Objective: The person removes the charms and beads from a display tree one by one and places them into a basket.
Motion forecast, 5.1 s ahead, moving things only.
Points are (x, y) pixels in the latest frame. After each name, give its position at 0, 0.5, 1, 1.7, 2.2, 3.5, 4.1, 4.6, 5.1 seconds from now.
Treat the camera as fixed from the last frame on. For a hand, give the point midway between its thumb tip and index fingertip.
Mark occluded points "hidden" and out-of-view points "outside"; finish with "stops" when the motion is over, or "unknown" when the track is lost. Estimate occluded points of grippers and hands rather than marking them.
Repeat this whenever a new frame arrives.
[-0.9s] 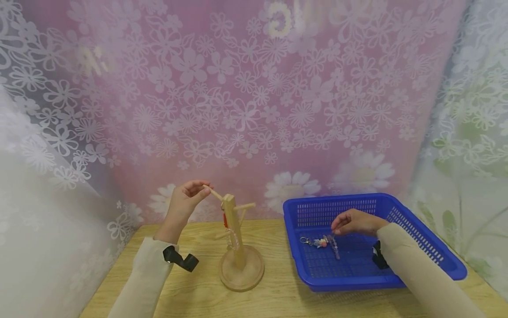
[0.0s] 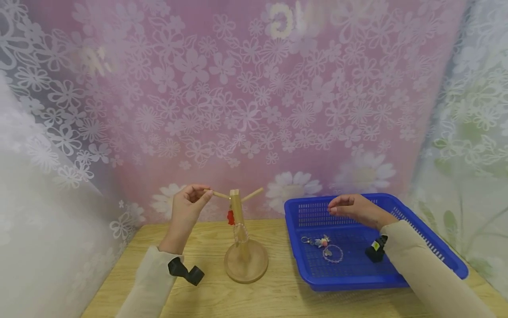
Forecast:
right hand: (334, 210) (315, 212) (286, 217) (265, 226) (261, 230) (255, 237) (253, 235) (253, 233) (252, 229)

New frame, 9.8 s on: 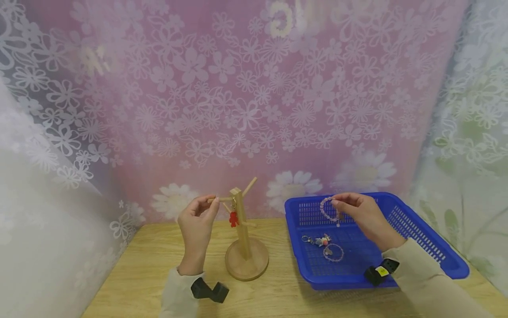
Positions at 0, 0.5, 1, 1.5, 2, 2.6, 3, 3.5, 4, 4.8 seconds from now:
pink bead bracelet with small charm: (329, 209) (339, 210) (348, 208) (349, 207) (349, 213) (350, 222) (350, 225) (347, 230) (343, 242) (343, 242)
left hand: (223, 197) (226, 200) (223, 200) (222, 199) (229, 202) (234, 204) (232, 206) (226, 212) (224, 213) (223, 217)
right hand: (337, 201) (345, 202) (353, 199) (354, 199) (355, 205) (355, 215) (354, 218) (351, 223) (351, 224) (342, 208)

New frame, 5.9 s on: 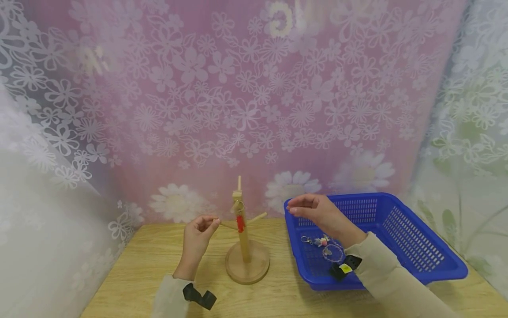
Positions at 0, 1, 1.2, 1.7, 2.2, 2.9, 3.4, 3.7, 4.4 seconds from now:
right hand: (294, 208) (262, 232) (259, 234) (253, 228) (248, 225) (242, 225) (244, 224) (245, 225) (247, 219)

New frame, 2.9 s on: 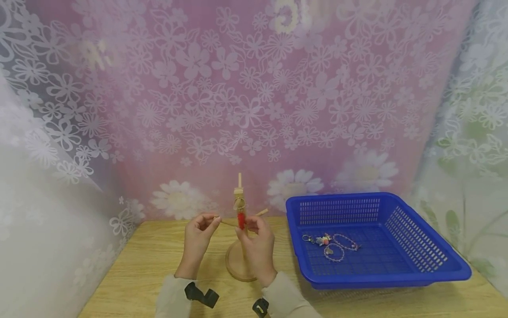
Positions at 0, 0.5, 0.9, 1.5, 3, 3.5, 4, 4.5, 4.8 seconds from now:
red bear keychain: (241, 219) (241, 218) (243, 219) (244, 212) (253, 209) (277, 210) (301, 218) (314, 230) (324, 233)
right hand: (244, 223) (246, 222) (247, 224) (249, 218) (258, 215) (282, 215) (305, 222) (320, 234) (330, 237)

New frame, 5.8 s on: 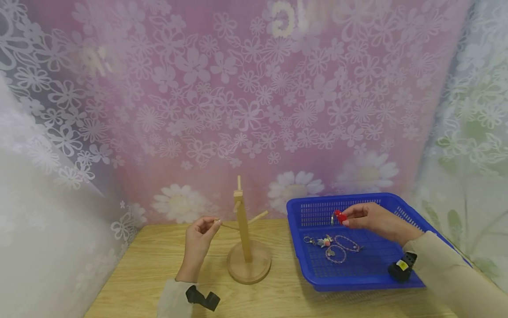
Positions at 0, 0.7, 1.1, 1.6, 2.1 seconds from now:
red bear keychain: (339, 217) (336, 224) (335, 235) (347, 263) (347, 263)
right hand: (345, 221) (344, 227) (345, 234) (344, 240) (343, 229)

